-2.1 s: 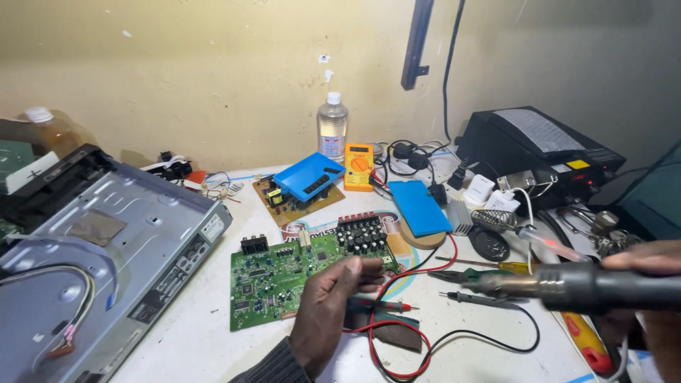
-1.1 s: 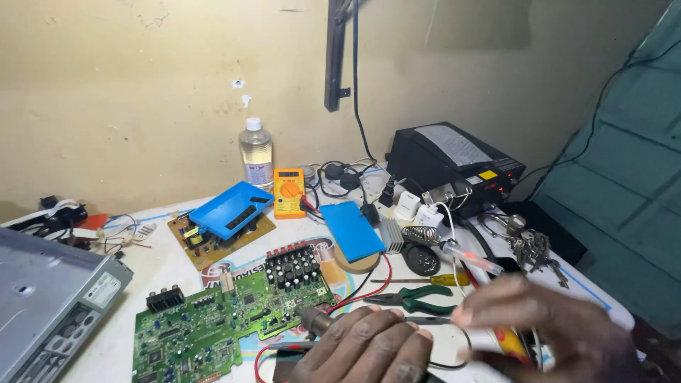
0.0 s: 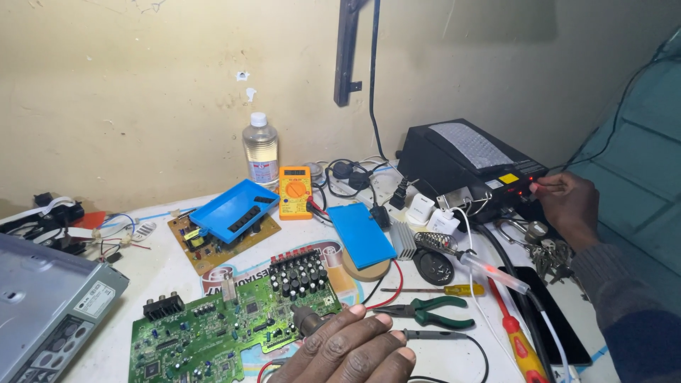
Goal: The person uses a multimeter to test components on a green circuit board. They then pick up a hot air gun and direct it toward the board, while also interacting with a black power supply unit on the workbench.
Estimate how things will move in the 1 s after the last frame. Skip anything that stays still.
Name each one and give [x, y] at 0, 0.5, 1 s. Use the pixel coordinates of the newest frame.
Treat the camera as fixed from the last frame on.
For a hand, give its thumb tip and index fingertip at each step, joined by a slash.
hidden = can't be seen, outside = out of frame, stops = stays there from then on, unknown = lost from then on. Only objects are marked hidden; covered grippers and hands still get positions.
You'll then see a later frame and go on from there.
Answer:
right hand: [532, 190]/[539, 184] [532, 190]/[540, 184] [527, 205]/[531, 198]

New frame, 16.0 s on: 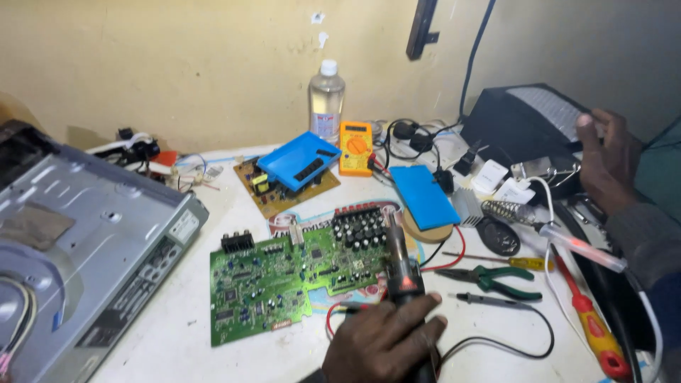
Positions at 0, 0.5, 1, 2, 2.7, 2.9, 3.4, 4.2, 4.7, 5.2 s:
black hot air gun: [405, 285] [376, 269] [380, 267] [377, 259] [378, 258] [380, 261] [365, 256] [377, 264] stops
left hand: [431, 332]/[441, 320] [406, 330]/[413, 292] [405, 328]/[417, 294] [417, 307]/[416, 277] [436, 331]/[417, 283] [434, 332]/[420, 285] [407, 308]/[404, 273] [420, 315]/[415, 286] [418, 310]/[417, 286] [422, 317]/[421, 288]

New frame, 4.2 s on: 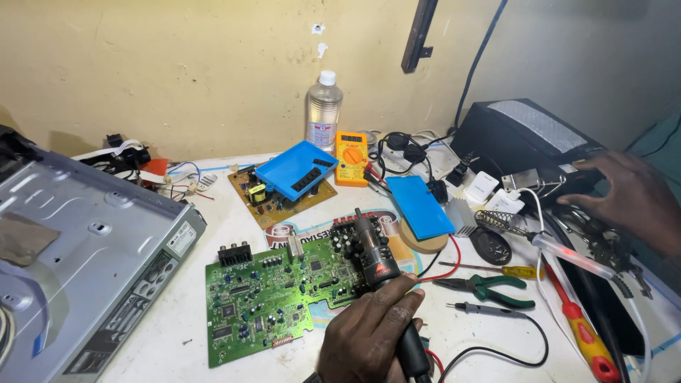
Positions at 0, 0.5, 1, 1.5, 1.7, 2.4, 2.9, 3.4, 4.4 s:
left hand: [424, 321]/[419, 293] [421, 317]/[421, 292] [424, 324]/[423, 295] [421, 311]/[422, 296] [420, 305]/[423, 296] [418, 302]/[421, 298] [428, 311]/[427, 296] stops
right hand: [564, 209]/[578, 169] [561, 201]/[575, 168] [558, 160]/[553, 158] [410, 144]/[414, 142] [395, 149]/[396, 149] [395, 154]/[388, 160] [418, 137]/[406, 133] [438, 153]/[431, 158] [395, 153]/[385, 138]

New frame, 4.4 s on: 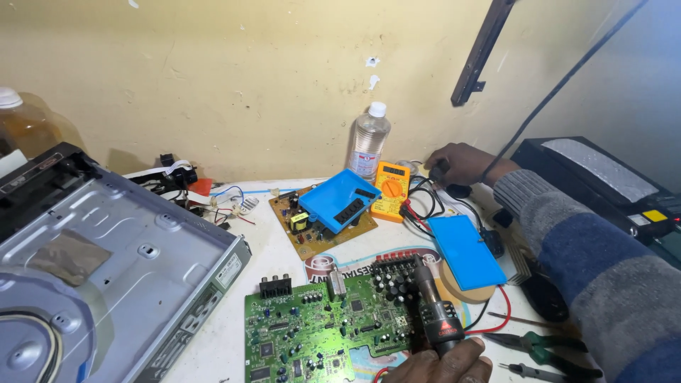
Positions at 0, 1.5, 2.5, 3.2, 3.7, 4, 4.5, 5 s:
black power plug with cord: [438, 170] [442, 166] [506, 170] [511, 182] [485, 200] [485, 198] [480, 198] [478, 202]
right hand: [439, 186]/[428, 169] [438, 173]/[423, 170] [520, 148]/[500, 159] [508, 193]/[501, 176] [477, 210]/[489, 191] [476, 207]/[493, 184] [475, 210]/[484, 185] [472, 216]/[478, 189]

